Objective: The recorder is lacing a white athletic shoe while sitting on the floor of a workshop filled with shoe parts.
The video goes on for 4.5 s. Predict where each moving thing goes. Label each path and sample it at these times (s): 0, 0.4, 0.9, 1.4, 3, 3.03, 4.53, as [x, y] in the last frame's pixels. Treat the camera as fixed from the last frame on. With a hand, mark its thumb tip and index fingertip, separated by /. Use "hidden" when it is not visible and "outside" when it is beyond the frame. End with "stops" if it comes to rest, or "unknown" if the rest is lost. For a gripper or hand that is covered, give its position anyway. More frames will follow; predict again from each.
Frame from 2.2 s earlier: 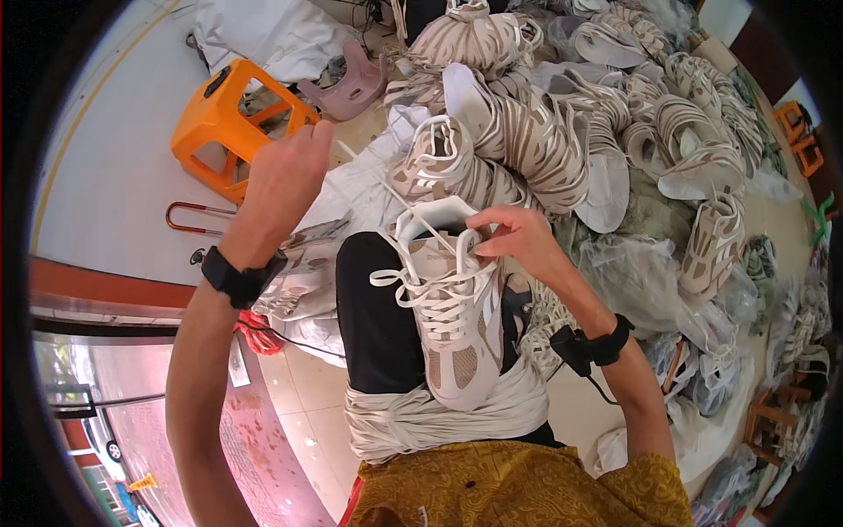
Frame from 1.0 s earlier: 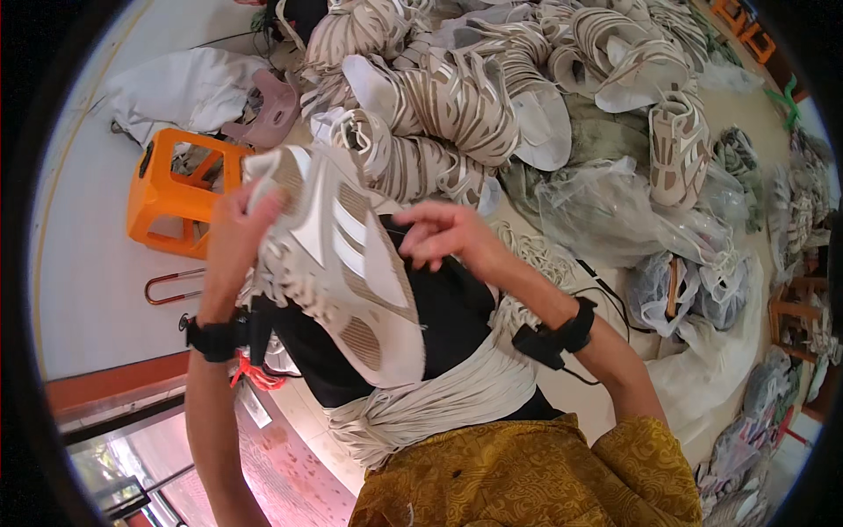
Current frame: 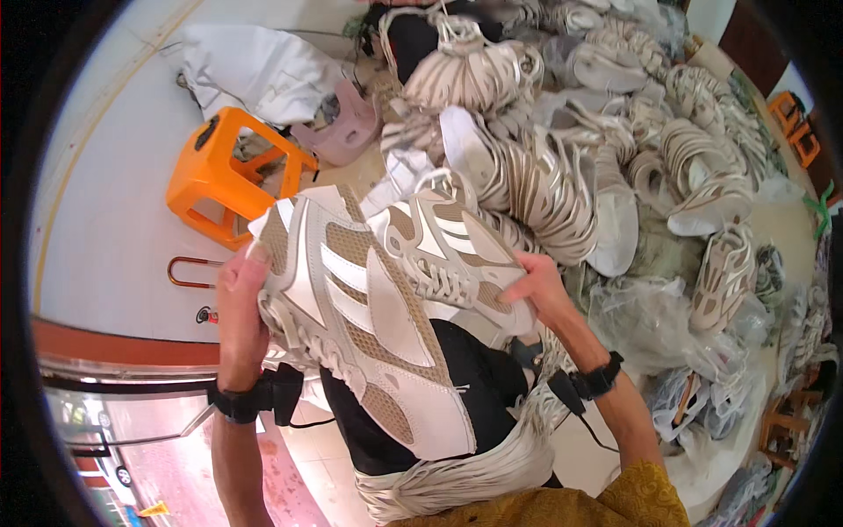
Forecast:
laced beige and white shoe upper: [358, 316] [300, 412] [379, 426] [432, 423] [332, 280] [332, 278] [347, 280]
laced beige and white shoe upper: [454, 257] [465, 331] [449, 366] [474, 354] [362, 265] [361, 263] hidden
beige and white shoe upper with open eyelets: [445, 186] [445, 186] [445, 186] [445, 186] [445, 186] [445, 186] [505, 300]
left hand: [262, 253]/[283, 240] [202, 408]/[202, 378] [313, 405]/[316, 369] [391, 402]/[380, 344] [325, 350]/[324, 350] [326, 356]/[325, 357] [340, 303]/[366, 287]
right hand: [501, 298]/[486, 267] [547, 406]/[538, 354] [502, 436]/[488, 409] [503, 381]/[483, 316] [379, 286]/[377, 277] [378, 284]/[376, 274] [634, 237]/[624, 212]

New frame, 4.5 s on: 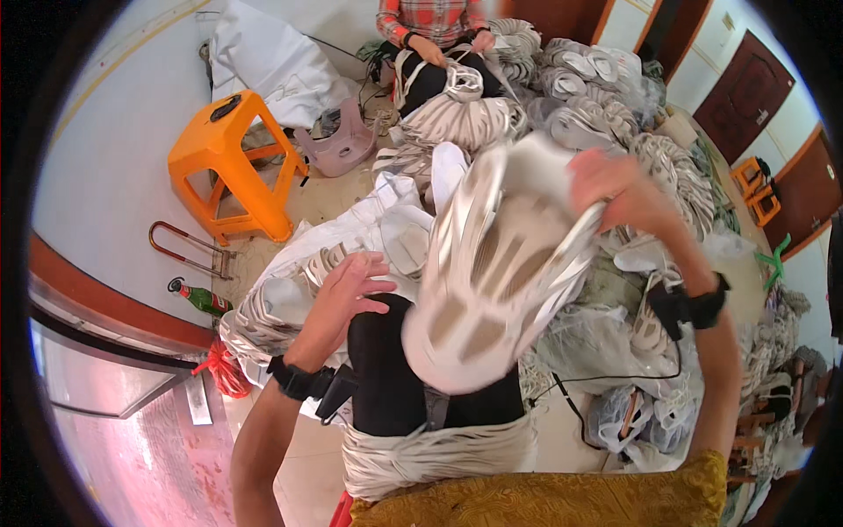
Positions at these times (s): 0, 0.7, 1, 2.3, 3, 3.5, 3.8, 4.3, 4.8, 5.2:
beige and white shoe upper with open eyelets: [501, 270] [470, 351] [467, 354] [462, 355] [462, 355] [462, 355] [462, 355] [462, 355] [452, 346] [448, 343]
flat white shoelace: hidden hidden hidden hidden [497, 420] [476, 375] [446, 412] [504, 381] [461, 369] [462, 373]
left hand: [364, 262]/[381, 257] [463, 390]/[462, 350] [465, 448]/[478, 401] [474, 452]/[465, 444] [480, 438]/[471, 438] [439, 398]/[458, 413] [452, 401]/[471, 403] outside [464, 440]/[472, 411] [467, 443]/[472, 409]
right hand: [592, 231]/[586, 213] [504, 292]/[493, 290] [473, 298]/[471, 287] [558, 402]/[555, 391] [519, 435]/[506, 421] [534, 390]/[531, 368] [462, 435]/[453, 431] [507, 377]/[509, 370] [474, 366]/[478, 365] [477, 371]/[478, 370]

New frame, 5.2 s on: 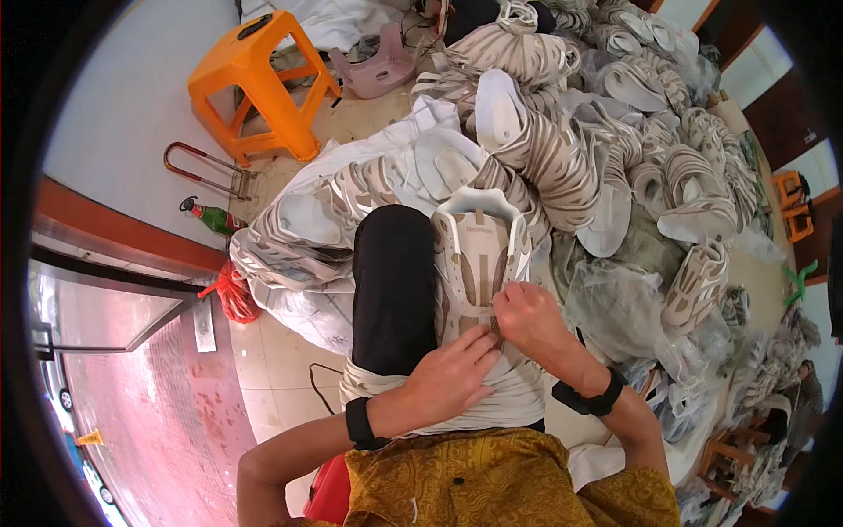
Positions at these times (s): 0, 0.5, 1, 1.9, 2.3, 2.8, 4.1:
beige and white shoe upper with open eyelets: [481, 270] [479, 270] [482, 270] [485, 271] [484, 269] [486, 269] [498, 238]
left hand: [485, 392]/[497, 352] [488, 394]/[500, 356] [490, 390]/[500, 359] [485, 388]/[499, 362] [486, 387]/[500, 362] [482, 386]/[498, 363] [504, 304]/[499, 301]
right hand: [506, 310]/[509, 308] [503, 305]/[505, 303] [504, 304]/[503, 296] [498, 299]/[502, 299] [502, 302]/[503, 296] [501, 302]/[499, 298] [519, 281]/[519, 275]

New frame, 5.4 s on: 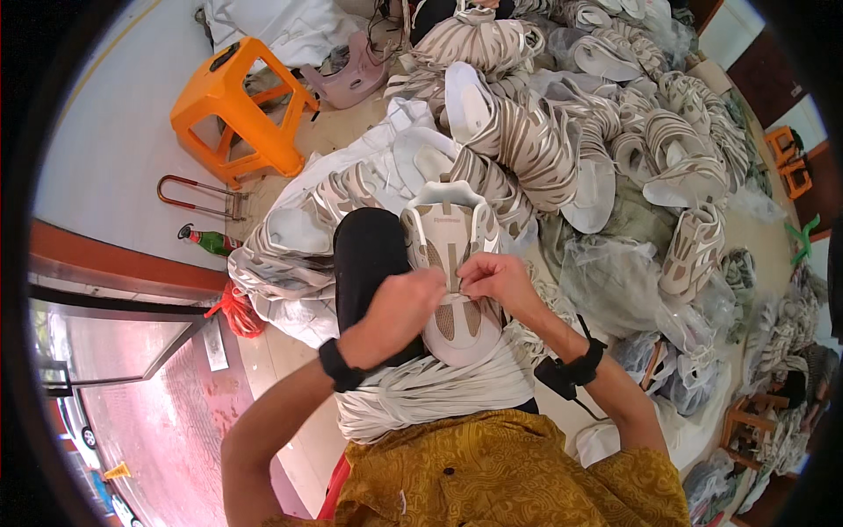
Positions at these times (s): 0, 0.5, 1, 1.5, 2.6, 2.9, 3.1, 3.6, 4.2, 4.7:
flat white shoelace: [453, 298] [457, 292] [453, 298] [451, 294] [449, 299] [449, 297] [451, 298] [452, 299] [386, 283] [395, 278]
left hand: [434, 291]/[432, 290] [453, 295]/[444, 288] [439, 295]/[434, 289] [443, 292]/[434, 289] [436, 297]/[435, 291] [437, 304]/[435, 293] [437, 304]/[434, 291] [448, 307]/[433, 297] [323, 272]/[317, 287] [422, 305]/[425, 288]
right hand: [470, 291]/[463, 276] [468, 292]/[463, 278] [466, 295]/[458, 278] [465, 292]/[457, 276] [460, 292]/[454, 283] [459, 296]/[453, 284] [461, 299]/[458, 283] [469, 296]/[466, 282] [449, 298]/[447, 276] [417, 305]/[419, 294]

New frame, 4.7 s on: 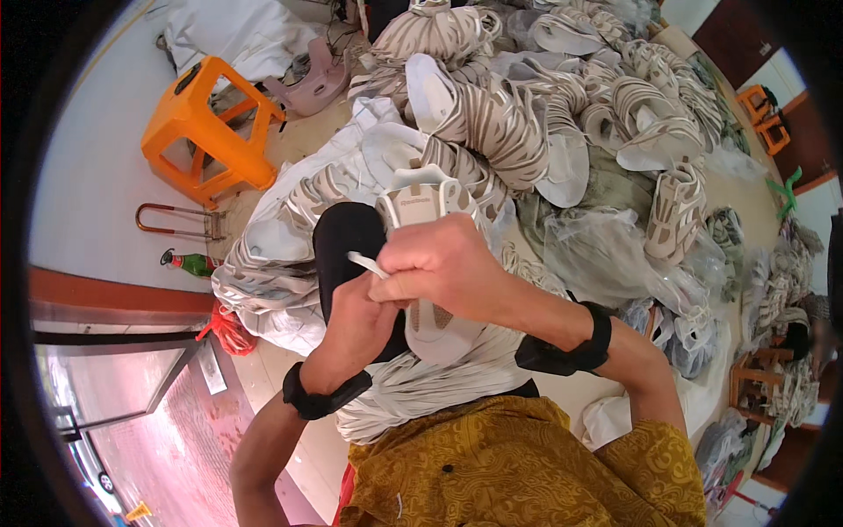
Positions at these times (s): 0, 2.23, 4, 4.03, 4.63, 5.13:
flat white shoelace: [370, 266] hidden [426, 278] [426, 278] [431, 281] [433, 282]

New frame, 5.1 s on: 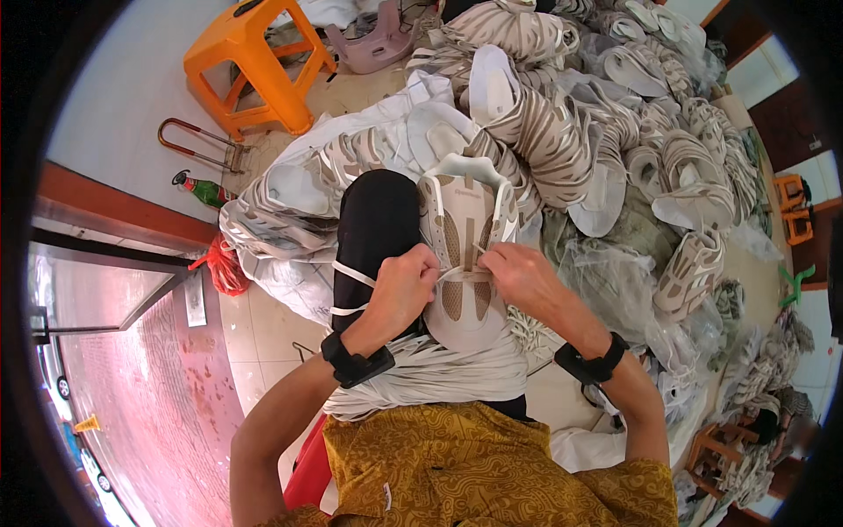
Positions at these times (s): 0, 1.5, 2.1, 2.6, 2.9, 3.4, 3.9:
flat white shoelace: [457, 274] [445, 272] [450, 273] [468, 275] [474, 279] stops
left hand: [433, 269]/[433, 271] [425, 280]/[426, 262] [432, 271]/[425, 264] [453, 275]/[446, 264] [479, 265]/[472, 262] [475, 266]/[464, 270] [472, 261]/[465, 266]
right hand: [494, 273]/[493, 264] [453, 263]/[450, 262] [447, 254]/[440, 248] [495, 256]/[487, 251] [486, 289]/[484, 288] [490, 283]/[491, 278] [484, 278]/[485, 277]

